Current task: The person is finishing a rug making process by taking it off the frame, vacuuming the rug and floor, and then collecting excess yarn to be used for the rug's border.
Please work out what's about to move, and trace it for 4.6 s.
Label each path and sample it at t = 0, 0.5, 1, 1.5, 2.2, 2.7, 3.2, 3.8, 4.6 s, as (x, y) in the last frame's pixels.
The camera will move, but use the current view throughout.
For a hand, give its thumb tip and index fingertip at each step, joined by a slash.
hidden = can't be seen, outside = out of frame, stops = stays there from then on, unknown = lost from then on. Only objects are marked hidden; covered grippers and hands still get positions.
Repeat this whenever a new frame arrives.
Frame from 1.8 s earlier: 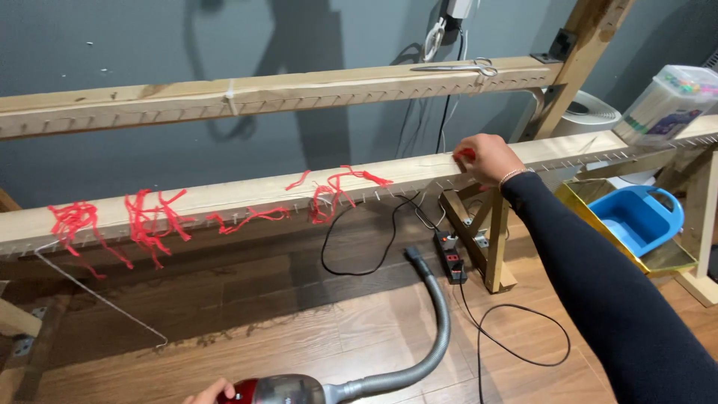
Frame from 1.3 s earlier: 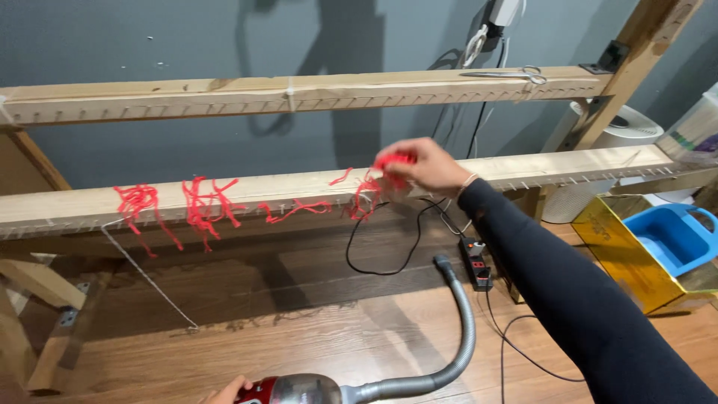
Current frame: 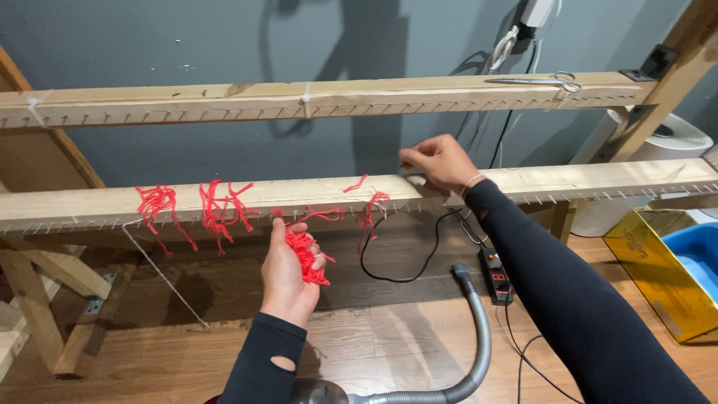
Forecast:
bunch of red yarn scraps: (305, 256) (314, 243) (319, 237) (287, 242) (290, 233) (237, 241) (234, 233) (233, 235) (237, 252)
left hand: (274, 219)/(301, 227) (280, 214)/(308, 221) (282, 210)/(314, 209) (256, 209)/(276, 215) (261, 210)/(278, 205) (214, 219)/(220, 217) (207, 213)/(219, 211) (208, 213)/(215, 213) (208, 230)/(218, 228)
right hand: (400, 159)/(402, 164) (372, 179)/(368, 178) (356, 198)/(356, 196) (317, 222)/(304, 205) (282, 212)/(282, 209) (264, 204)/(262, 197) (246, 209)/(245, 196) (238, 191)/(227, 187) (246, 195)/(250, 185)

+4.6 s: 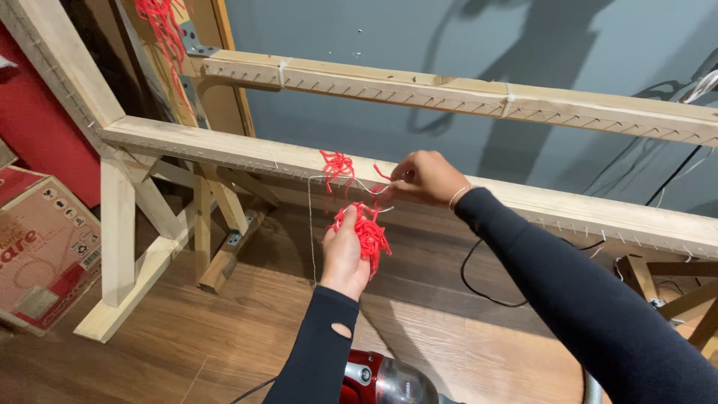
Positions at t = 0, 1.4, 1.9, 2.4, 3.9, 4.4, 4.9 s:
bunch of red yarn scraps: (368, 235) (343, 238) (315, 247) (297, 252) (203, 101) outside outside
left hand: (350, 208)/(357, 209) (328, 212)/(336, 210) (291, 222)/(303, 226) (273, 217)/(285, 243) (195, 228)/(229, 223) outside/(50, 19) outside
right hand: (391, 186)/(395, 177) (344, 187)/(344, 186) (338, 210)/(334, 194) (332, 170)/(332, 167) (151, 33)/(158, 60) outside unknown

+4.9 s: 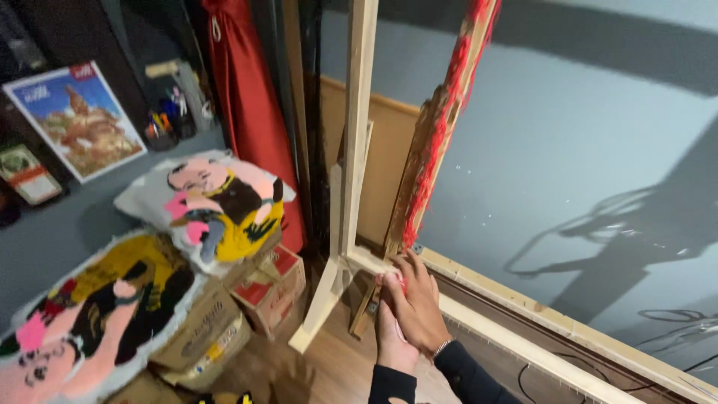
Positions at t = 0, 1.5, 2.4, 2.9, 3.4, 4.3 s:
bunch of red yarn scraps: (397, 283) (504, 221) (434, 89) outside outside outside
left hand: (380, 286)/(399, 274) (464, 206)/(493, 191) (417, 59)/(432, 71) outside outside outside
right hand: (395, 276)/(398, 259) (501, 203)/(496, 207) outside outside outside outside

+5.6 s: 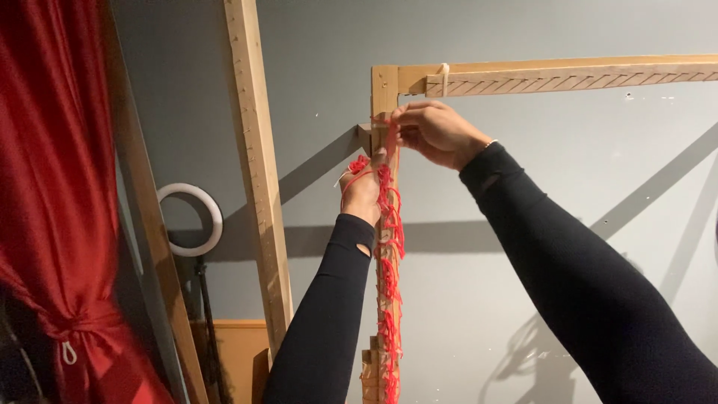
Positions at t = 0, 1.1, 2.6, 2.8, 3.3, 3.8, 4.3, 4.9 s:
bunch of red yarn scraps: (359, 166) (372, 168) (365, 211) (368, 211) (372, 213) (373, 215) (363, 235) (368, 223)
left hand: (379, 150)/(377, 159) (379, 151)/(393, 161) (386, 204)/(379, 196) (387, 203)/(378, 198) (387, 203)/(382, 205) (362, 190)/(376, 188) (377, 219)/(380, 225) (385, 216)/(378, 214)
right hand: (395, 114)/(391, 123) (398, 169)/(389, 176) (404, 192)/(399, 190) (404, 189)/(401, 187) (404, 186)/(400, 188) (386, 191)/(378, 191) (407, 211)/(412, 204) (401, 210)/(396, 209)

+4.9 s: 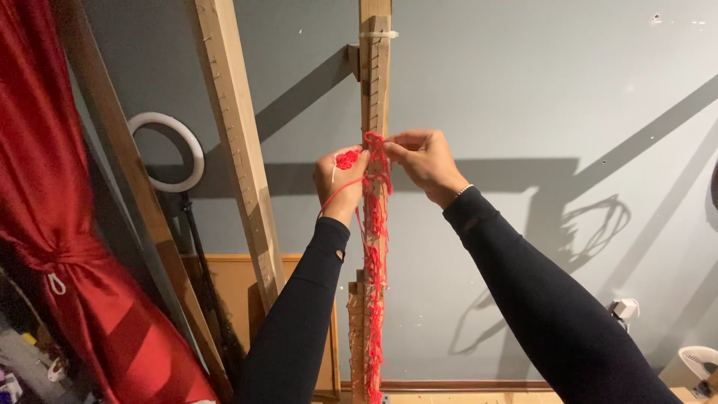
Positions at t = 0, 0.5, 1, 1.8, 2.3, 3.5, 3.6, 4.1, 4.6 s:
bunch of red yarn scraps: (347, 159) (352, 162) (360, 151) (361, 150) (365, 156) (351, 148) (353, 149) (352, 153) (352, 157)
left hand: (366, 151)/(359, 148) (367, 153)/(361, 148) (375, 139)/(373, 138) (366, 146)/(364, 132) (384, 151)/(384, 157) (375, 141)/(367, 158) (376, 140)/(373, 154) (376, 143)/(377, 149) (375, 145)/(378, 159)
right hand: (385, 145)/(380, 143) (390, 141)/(388, 140) (388, 142)/(388, 132) (390, 143)/(389, 136) (391, 141)/(384, 150) (394, 137)/(385, 148) (394, 133)/(382, 144) (391, 144)/(388, 159) (406, 127)/(401, 137)

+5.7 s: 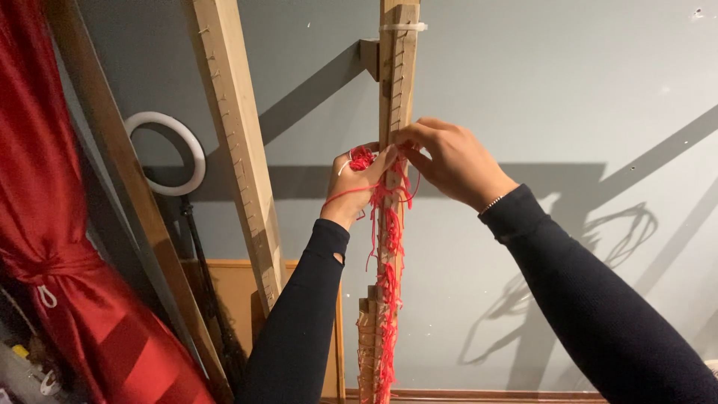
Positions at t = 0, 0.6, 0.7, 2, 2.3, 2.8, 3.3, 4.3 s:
bunch of red yarn scraps: (361, 158) (364, 158) (364, 158) (366, 162) (361, 161) (367, 180) (386, 185) (372, 184)
left hand: (392, 149)/(389, 154) (393, 147)/(392, 156) (391, 146)/(393, 153) (394, 147)/(397, 158) (390, 146)/(396, 154) (382, 169)/(377, 156) (382, 180)/(383, 168) (392, 177)/(379, 191)
right hand: (404, 149)/(394, 138) (403, 147)/(399, 150) (402, 147)/(395, 154) (407, 142)/(401, 160) (426, 138)/(426, 157) (424, 164)/(421, 159) (399, 178)/(400, 174) (403, 177)/(401, 176)

